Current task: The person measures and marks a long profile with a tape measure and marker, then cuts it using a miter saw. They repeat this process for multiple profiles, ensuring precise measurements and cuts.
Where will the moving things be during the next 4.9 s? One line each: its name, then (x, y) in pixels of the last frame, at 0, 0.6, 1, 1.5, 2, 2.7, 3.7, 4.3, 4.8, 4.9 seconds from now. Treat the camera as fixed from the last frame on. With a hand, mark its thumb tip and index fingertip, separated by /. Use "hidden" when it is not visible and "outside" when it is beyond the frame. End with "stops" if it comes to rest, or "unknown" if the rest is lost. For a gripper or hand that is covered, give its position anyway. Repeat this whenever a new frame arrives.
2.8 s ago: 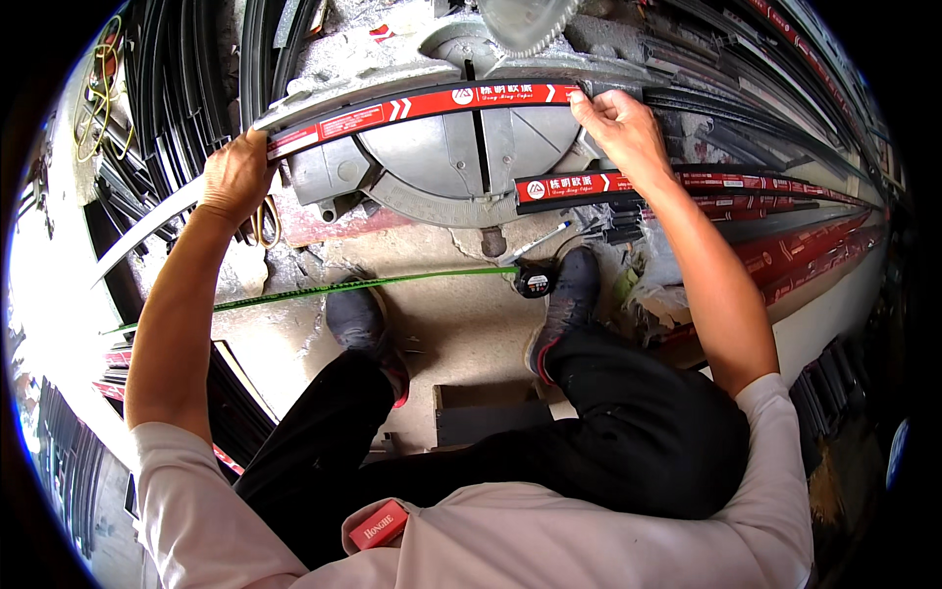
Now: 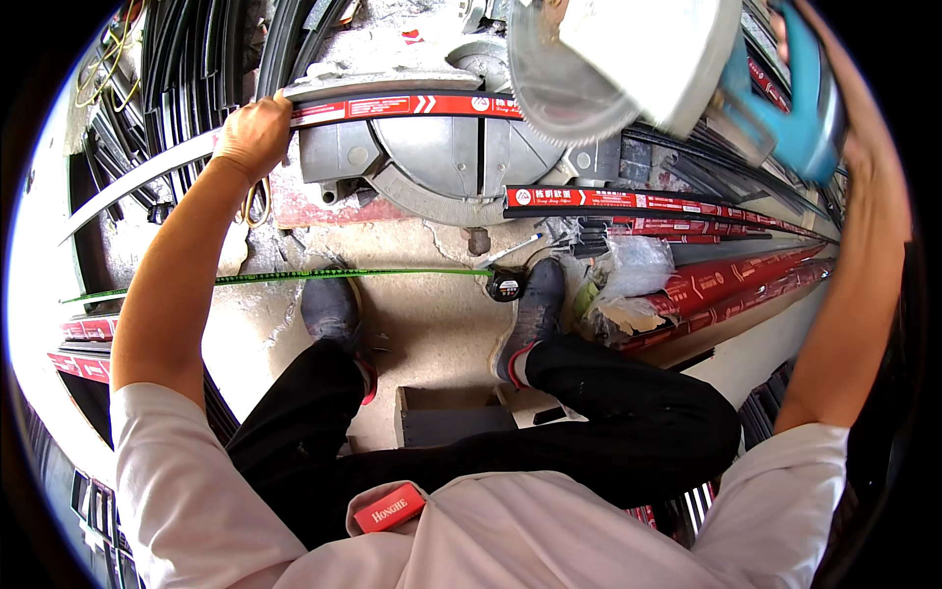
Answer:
miter saw head with blue handle: (655, 66) (603, 143) stops

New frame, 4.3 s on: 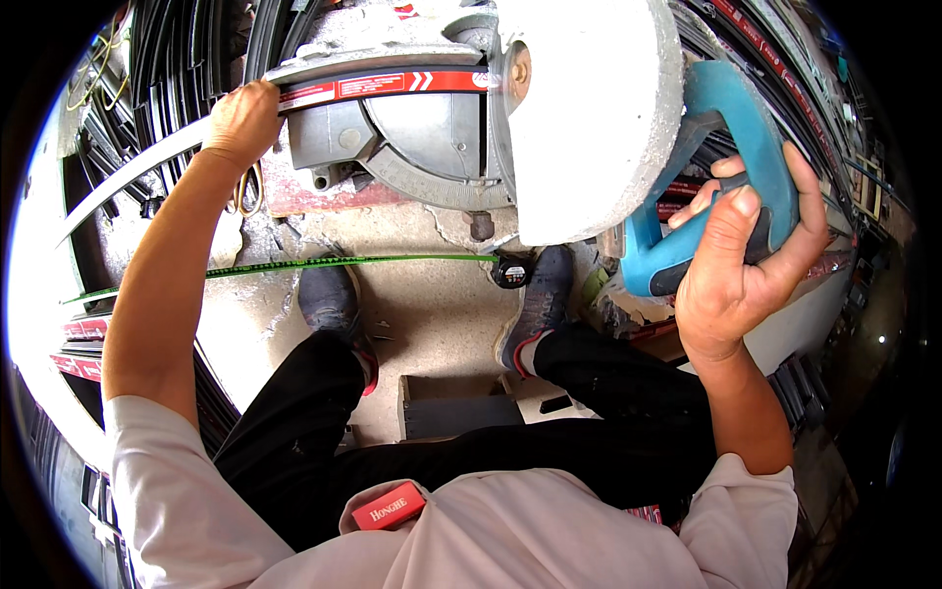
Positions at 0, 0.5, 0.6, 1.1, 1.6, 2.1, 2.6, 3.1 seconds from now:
miter saw head with blue handle: (624, 130) (627, 124) (623, 125) (619, 128) (618, 128) (615, 129) (613, 134) (603, 139)
right hand: (735, 183)/(784, 145) (741, 175)/(786, 137) (738, 178)/(783, 140) (728, 183)/(778, 147) (725, 186)/(774, 147) (721, 188)/(775, 148) (708, 194)/(767, 157) (687, 206)/(752, 174)

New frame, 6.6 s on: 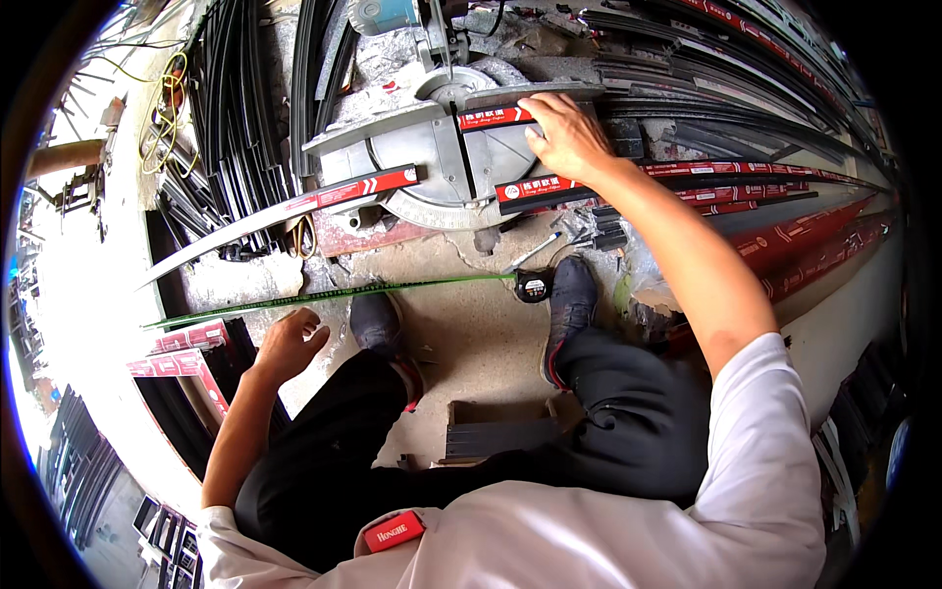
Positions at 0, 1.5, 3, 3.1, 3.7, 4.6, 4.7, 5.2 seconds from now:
black profile with red label film: (294, 206) (294, 206) (279, 245) (280, 245) (292, 264) (287, 278) (289, 276) (300, 275)
short red and black profile offcut: (497, 116) outside hidden hidden hidden hidden hidden hidden
left hand: (327, 329)/(315, 325) (347, 298)/(338, 296) (324, 242)/(323, 234) (323, 245)/(322, 236) (338, 257)/(334, 251) (348, 260)/(332, 251) (350, 255)/(337, 252) (377, 256)/(368, 258)
right hand: (532, 128)/(528, 101) outside (592, 278)/(593, 278) (591, 279)/(592, 279) (590, 269)/(590, 268) (625, 197)/(619, 206) (632, 185)/(623, 198) (630, 165)/(622, 173)

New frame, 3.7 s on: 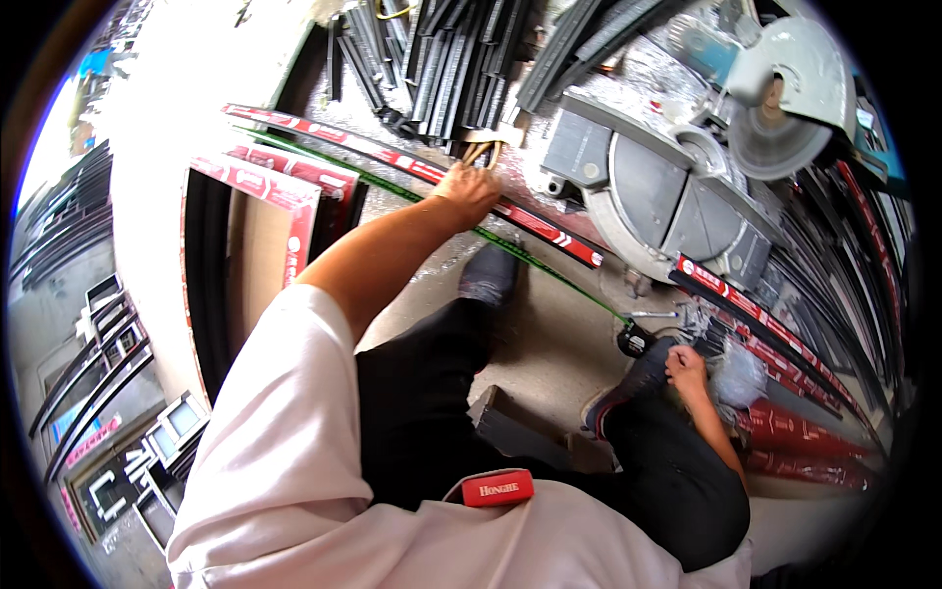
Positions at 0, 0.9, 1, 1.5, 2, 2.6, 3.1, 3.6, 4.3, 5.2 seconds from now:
left hand: (483, 197)/(481, 188) (502, 209)/(491, 190) (509, 206)/(495, 194) (545, 230)/(532, 224) (643, 258)/(616, 251) (712, 269)/(699, 280) (700, 272)/(685, 278) (636, 254)/(645, 253) (623, 235)/(643, 245) (630, 248)/(643, 251)
right hand: (667, 352)/(666, 350) (733, 320)/(722, 321) (744, 315)/(727, 317) (751, 300)/(740, 300) (769, 311)/(759, 305) (772, 313)/(761, 305) (796, 316)/(779, 313) (786, 310)/(778, 307) stops

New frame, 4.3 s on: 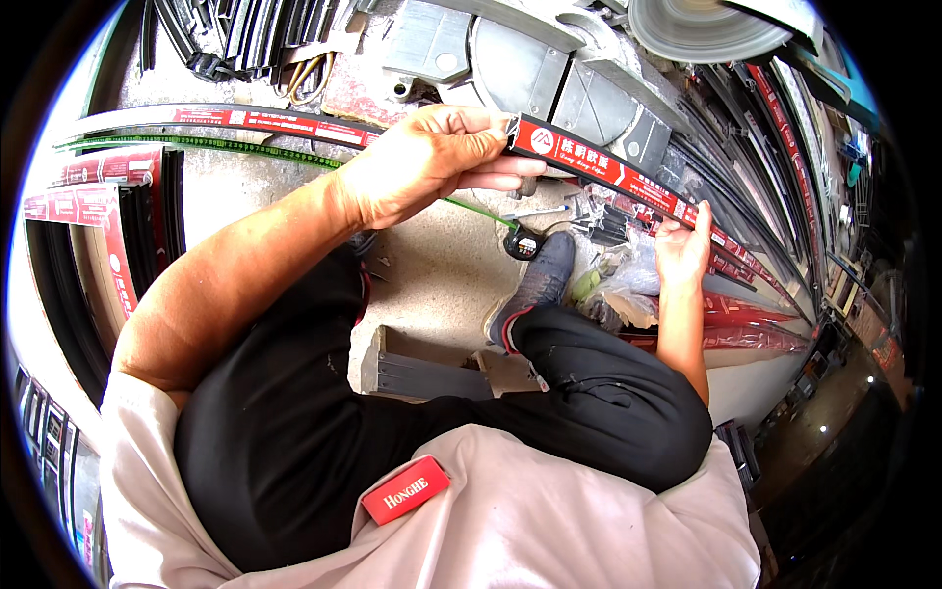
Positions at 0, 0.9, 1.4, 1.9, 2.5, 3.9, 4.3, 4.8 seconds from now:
long black profile with red label film: (680, 209) (678, 210) (672, 207) (666, 185) (684, 174) (498, 60) (475, 37) (449, 31)
left hand: (510, 129)/(535, 139) (522, 145)/(536, 147) (519, 136)/(526, 145) (420, 84)/(428, 95) (232, 60)/(254, 49) (289, 11)/(297, 21) (239, 10)/(248, 21) (382, 5)/(386, 21)
right hand: (703, 203)/(696, 198) (702, 203)/(694, 199) (697, 200)/(686, 196) (696, 196)/(679, 190) (707, 191)/(690, 185) (706, 183)/(691, 178) (680, 151)/(663, 143) (627, 108)/(606, 100)

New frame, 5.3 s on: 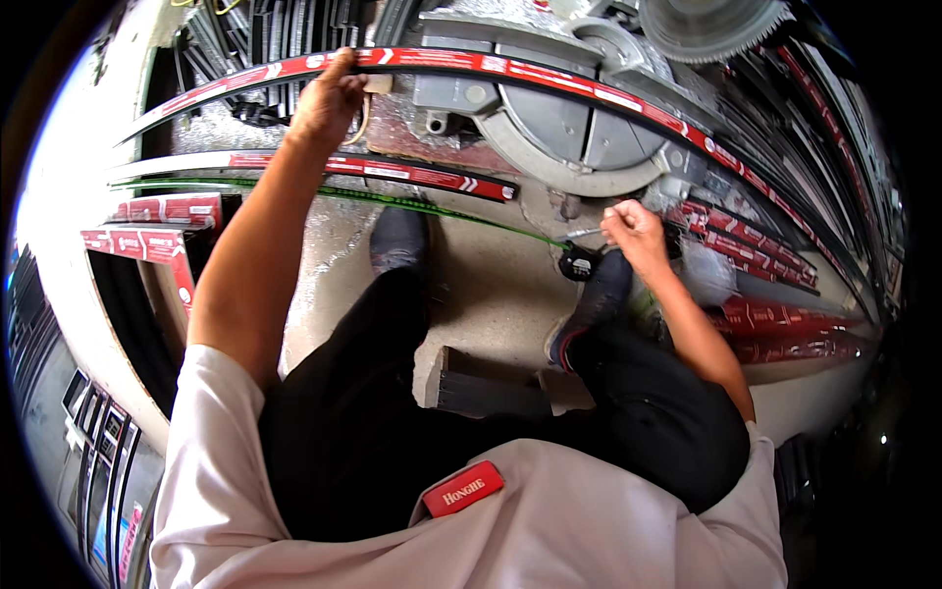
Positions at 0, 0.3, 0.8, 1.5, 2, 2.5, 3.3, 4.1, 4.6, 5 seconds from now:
long black profile with red label film: (552, 78) (561, 86) (560, 85) (465, 65) (465, 65) (465, 65) (463, 62) (479, 65) (570, 86) (569, 87)
black tape measure with green blade: (577, 264) (572, 261) (571, 262) (581, 268) (608, 224) (686, 188) (701, 162) (701, 155) (692, 141) (683, 135)
left hand: (345, 54)/(351, 62) (327, 59)/(333, 67) (330, 60)/(339, 69) (422, 234)/(410, 216) (405, 186)/(396, 175) (419, 110)/(417, 92) (427, 89)/(423, 69) (421, 87)/(420, 63) (384, 82)/(389, 46) (376, 80)/(381, 51)
right hand: (604, 211)/(604, 217) (566, 275)/(574, 239) (569, 283)/(570, 239) (589, 276)/(568, 251) (610, 230)/(599, 203) (678, 187)/(672, 165) (693, 164)/(687, 142) (689, 156)/(684, 136) (675, 143)/(673, 123) (666, 139)/(665, 120)

